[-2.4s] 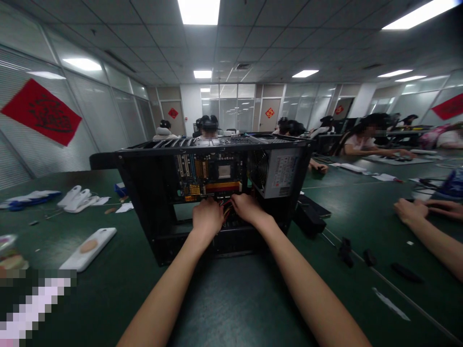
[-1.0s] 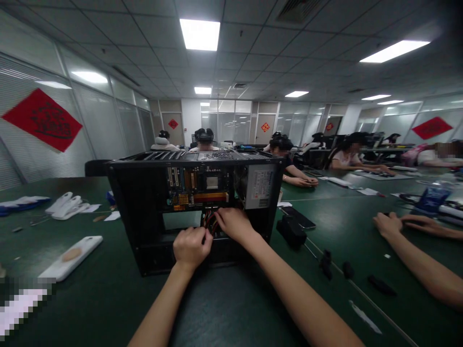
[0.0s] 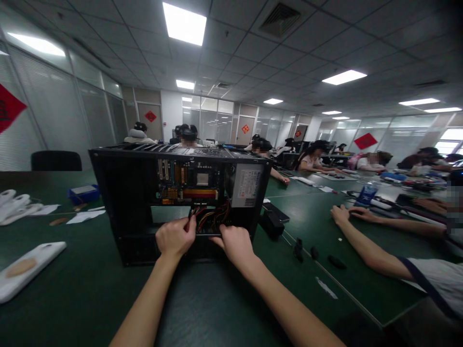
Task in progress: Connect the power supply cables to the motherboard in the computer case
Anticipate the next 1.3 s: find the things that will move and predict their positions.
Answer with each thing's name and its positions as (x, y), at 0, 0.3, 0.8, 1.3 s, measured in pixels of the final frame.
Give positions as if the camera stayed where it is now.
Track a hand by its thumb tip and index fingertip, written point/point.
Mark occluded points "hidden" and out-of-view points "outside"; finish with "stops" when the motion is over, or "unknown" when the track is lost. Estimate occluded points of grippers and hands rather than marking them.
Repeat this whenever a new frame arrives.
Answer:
black open computer case: (184, 202) (196, 207) (194, 213) (198, 214)
left hand: (194, 217)/(189, 228) (180, 211)/(178, 224) stops
right hand: (213, 237)/(224, 235) (198, 251)/(208, 240) (208, 271)/(194, 256) (212, 273)/(223, 266)

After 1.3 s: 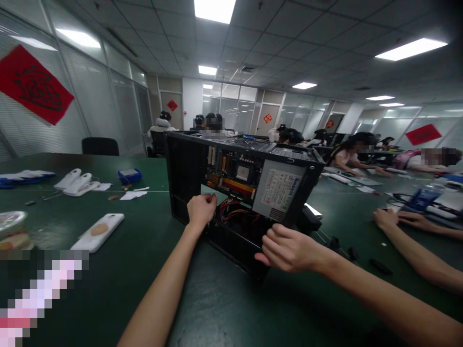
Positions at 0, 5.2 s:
right hand: (257, 254)/(267, 249) (195, 252)/(190, 240)

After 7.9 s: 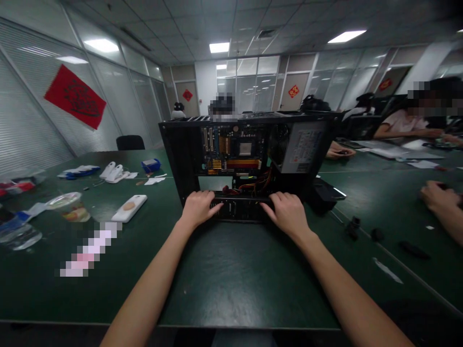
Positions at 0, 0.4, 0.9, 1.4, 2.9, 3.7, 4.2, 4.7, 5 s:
multicolored power supply cable bundle: (250, 188) (250, 188) (240, 186) (231, 184) (249, 165) (241, 178) (242, 188) stops
left hand: (222, 203)/(212, 201) (221, 202)/(209, 203) (220, 203)/(210, 203) (218, 203)/(213, 203) (241, 158)/(240, 154) (235, 168)/(238, 161) (237, 182)/(240, 181) (235, 177)/(234, 180) (236, 177)/(237, 177)
right hand: (263, 203)/(272, 203) (263, 202)/(272, 203) (228, 196)/(229, 191) (231, 188)/(224, 184) (247, 143)/(246, 163) (248, 168)/(239, 163) (249, 181)/(247, 179) stops

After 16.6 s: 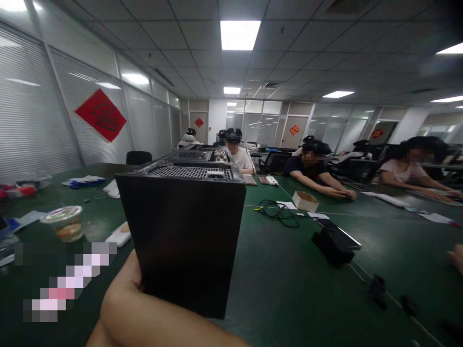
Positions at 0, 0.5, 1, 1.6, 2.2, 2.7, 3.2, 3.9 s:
black open computer case: (187, 231) (202, 232) (241, 226) (255, 206) (256, 200) (249, 201) stops
multicolored power supply cable bundle: hidden hidden (260, 218) (260, 218) (260, 218) (260, 218) (242, 216) (253, 214)
left hand: (160, 252)/(158, 264) (162, 236)/(173, 236) (212, 209)/(209, 217) (238, 216)/(234, 212) (243, 227)/(235, 226) (235, 237)/(232, 237) (223, 215)/(225, 212) (244, 212)/(243, 199)

